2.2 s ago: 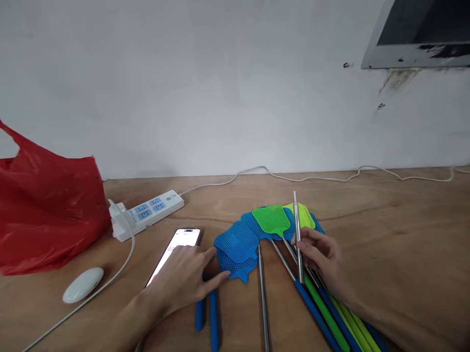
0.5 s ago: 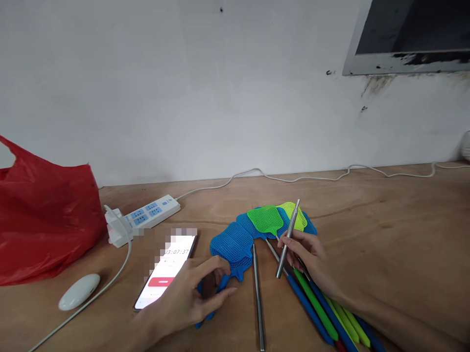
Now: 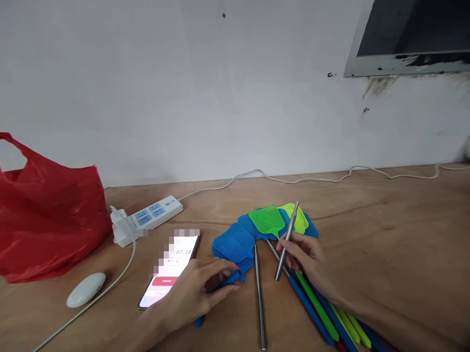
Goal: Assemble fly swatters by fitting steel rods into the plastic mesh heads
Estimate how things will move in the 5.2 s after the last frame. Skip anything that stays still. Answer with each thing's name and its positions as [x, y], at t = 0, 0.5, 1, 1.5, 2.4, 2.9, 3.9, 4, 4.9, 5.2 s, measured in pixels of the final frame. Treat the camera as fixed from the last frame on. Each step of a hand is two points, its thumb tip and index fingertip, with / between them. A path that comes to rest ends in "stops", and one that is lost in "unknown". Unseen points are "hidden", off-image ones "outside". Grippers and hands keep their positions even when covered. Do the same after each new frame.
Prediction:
steel rod: [287, 241] [289, 241] [287, 241] [286, 244] [276, 256] [273, 260] [281, 249] [293, 242] [296, 247] [308, 237]
blue handle grip: [222, 283] [224, 283] [223, 287] [226, 280] [234, 288] [233, 290] [245, 284] [272, 292] [275, 291] [297, 280]
left hand: [237, 286]/[240, 274] [236, 285]/[240, 277] [234, 287]/[240, 281] [237, 280]/[240, 274] [249, 289]/[249, 286] [248, 290]/[245, 291] [239, 276]/[242, 283] [227, 263]/[231, 272] [223, 264]/[215, 262] [234, 278]/[243, 253]
right hand: [279, 237]/[278, 252] [280, 238]/[279, 252] [284, 231]/[280, 245] [287, 234]/[279, 242] [282, 247]/[276, 251] [279, 253]/[274, 254] [284, 242]/[279, 250] [291, 232]/[287, 242] [294, 240]/[291, 249] [306, 231]/[297, 233]

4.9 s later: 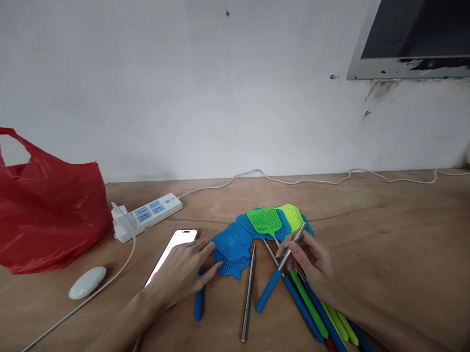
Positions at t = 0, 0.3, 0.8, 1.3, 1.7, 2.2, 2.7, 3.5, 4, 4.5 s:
steel rod: [291, 248] [303, 239] [283, 236] [289, 233] [289, 234] [274, 246] [263, 279] [267, 268] [265, 278] [267, 281]
blue handle grip: [269, 290] [290, 281] [279, 281] [275, 274] [276, 275] [314, 306] [333, 320] [331, 316] [332, 320] [325, 325]
blue mesh swatter head: [233, 241] [233, 241] [226, 247] [221, 249] [220, 250] [223, 249] [219, 245] [216, 241] [215, 244] [218, 247]
left hand: [220, 263]/[212, 260] [230, 276]/[239, 252] [226, 271]/[227, 256] [225, 270]/[217, 249] [225, 266]/[212, 253] [227, 267]/[215, 249] [225, 258]/[214, 246] [218, 243]/[207, 216] [215, 249]/[205, 212] [217, 252]/[207, 215]
right hand: [289, 241]/[286, 250] [301, 233]/[293, 234] [273, 256]/[271, 264] [276, 248]/[272, 256] [277, 247]/[272, 257] [271, 256]/[259, 239] [276, 300]/[251, 275] [276, 286]/[257, 259] [273, 295]/[253, 273] [267, 295]/[250, 273]

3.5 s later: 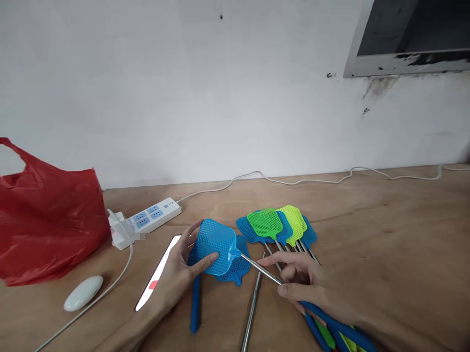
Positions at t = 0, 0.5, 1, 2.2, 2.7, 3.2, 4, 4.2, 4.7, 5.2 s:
steel rod: [268, 274] [266, 285] [267, 289] [288, 242] [287, 256] [279, 251] [279, 251] [279, 251] hidden hidden
steel rod: [254, 301] [254, 301] [254, 301] [254, 301] [254, 301] [254, 301] [271, 304] [275, 304] [284, 303] [300, 245]
blue handle grip: [336, 326] [338, 330] [331, 336] [322, 300] [321, 316] [330, 332] hidden hidden hidden hidden
blue handle grip: [195, 303] [195, 303] [195, 303] [195, 303] [195, 303] [199, 306] [205, 310] [208, 309] [221, 294] [222, 284]
blue mesh swatter head: [215, 246] [214, 249] [217, 252] [261, 203] [263, 221] [259, 223] stops
left hand: [216, 248]/[205, 220] [214, 255]/[203, 216] [216, 258]/[206, 220] [217, 257]/[219, 248] [218, 264]/[213, 278] [227, 283]/[218, 298] [228, 288]/[220, 292] [227, 287]/[208, 302] [233, 297]/[221, 311] [231, 290]/[225, 295]
right hand: [277, 293]/[257, 265] [275, 303]/[253, 279] [268, 303]/[251, 279] [288, 240]/[280, 242] [285, 261]/[282, 264] [289, 276]/[265, 271] [274, 309]/[271, 311] [269, 306]/[278, 300] [281, 291]/[287, 297] [295, 244]/[292, 248]

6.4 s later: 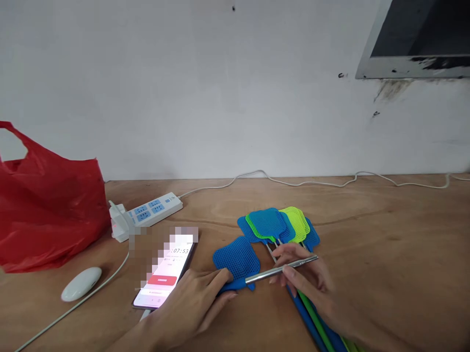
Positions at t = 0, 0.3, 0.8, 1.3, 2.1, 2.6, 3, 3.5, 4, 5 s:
steel rod: [282, 269] [274, 265] [272, 272] [266, 275] [257, 292] [251, 302] [258, 300] [249, 304] [250, 314] [255, 309]
blue handle grip: [228, 287] [224, 280] [225, 286] [219, 290] [218, 299] [218, 306] hidden hidden hidden hidden
left hand: [234, 292]/[229, 293] [228, 285]/[225, 287] [230, 289]/[227, 292] [237, 290]/[238, 295] [225, 306]/[214, 319] [228, 313]/[218, 321] [219, 313]/[201, 327] [196, 314]/[185, 326] [219, 322]/[205, 332] [214, 329]/[200, 343]
right hand: [284, 265]/[275, 258] [283, 261]/[286, 268] [274, 273]/[274, 273] [273, 274]/[278, 282] [284, 291]/[298, 310] [276, 293]/[280, 310] [300, 288]/[303, 306] [307, 296]/[302, 307] [291, 318]/[294, 330] [302, 317]/[309, 331]

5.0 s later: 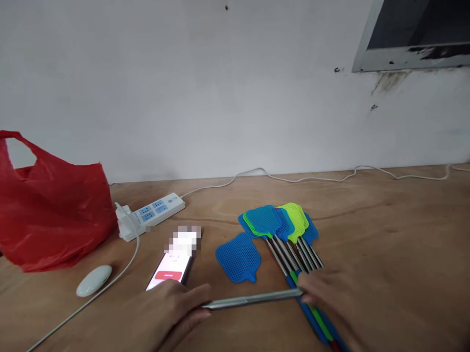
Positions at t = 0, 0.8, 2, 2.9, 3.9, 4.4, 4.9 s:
steel rod: [254, 298] [267, 281] [293, 235] [273, 263] [272, 275] stops
blue handle grip: hidden [222, 293] [281, 269] [339, 305] [343, 313] [337, 317] [328, 318]
blue mesh swatter head: [239, 258] [239, 258] [240, 258] [230, 246] [231, 245] [230, 245] [227, 247]
left hand: [217, 316]/[204, 330] [217, 299]/[208, 311] [239, 276]/[238, 254] [232, 264]/[221, 247] [234, 264]/[222, 245] [234, 265]/[221, 244] [222, 245]/[219, 224]
right hand: [298, 304]/[304, 316] [290, 273]/[297, 285] [285, 241]/[283, 248] [278, 271]/[262, 254] [279, 284]/[265, 265] [279, 285]/[267, 265] [271, 287]/[264, 271]

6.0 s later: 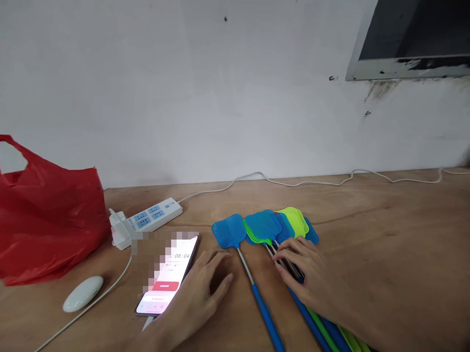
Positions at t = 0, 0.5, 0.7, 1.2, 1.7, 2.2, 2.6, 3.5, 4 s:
steel rod: [245, 266] [247, 269] [254, 279] [261, 276] [260, 275] [260, 275] [260, 275] [269, 263] [280, 256]
blue handle grip: [267, 318] [267, 320] [267, 327] [275, 327] [275, 325] [275, 325] [275, 325] [299, 325] [305, 305]
blue mesh swatter head: [229, 232] [231, 233] [240, 237] [248, 234] [245, 233] [245, 233] [245, 233] [247, 226] [263, 220]
blue fly swatter: [314, 238] [314, 238] [314, 238] [322, 276] [316, 268] [313, 266] [300, 272] [290, 258] [305, 255]
left hand: [231, 273]/[236, 259] [243, 302]/[252, 270] [249, 319]/[260, 282] [254, 321]/[267, 273] [254, 320]/[267, 272] [256, 324]/[265, 272] [251, 312]/[262, 277] [228, 276]/[232, 287] [228, 276]/[231, 288]
right hand: [282, 263]/[275, 265] [302, 248]/[302, 248] [310, 249]/[306, 241] [308, 252]/[302, 248] [299, 238]/[304, 237] [294, 230]/[299, 230] [284, 248]/[279, 253] [276, 274]/[271, 231] [290, 248]/[288, 225]

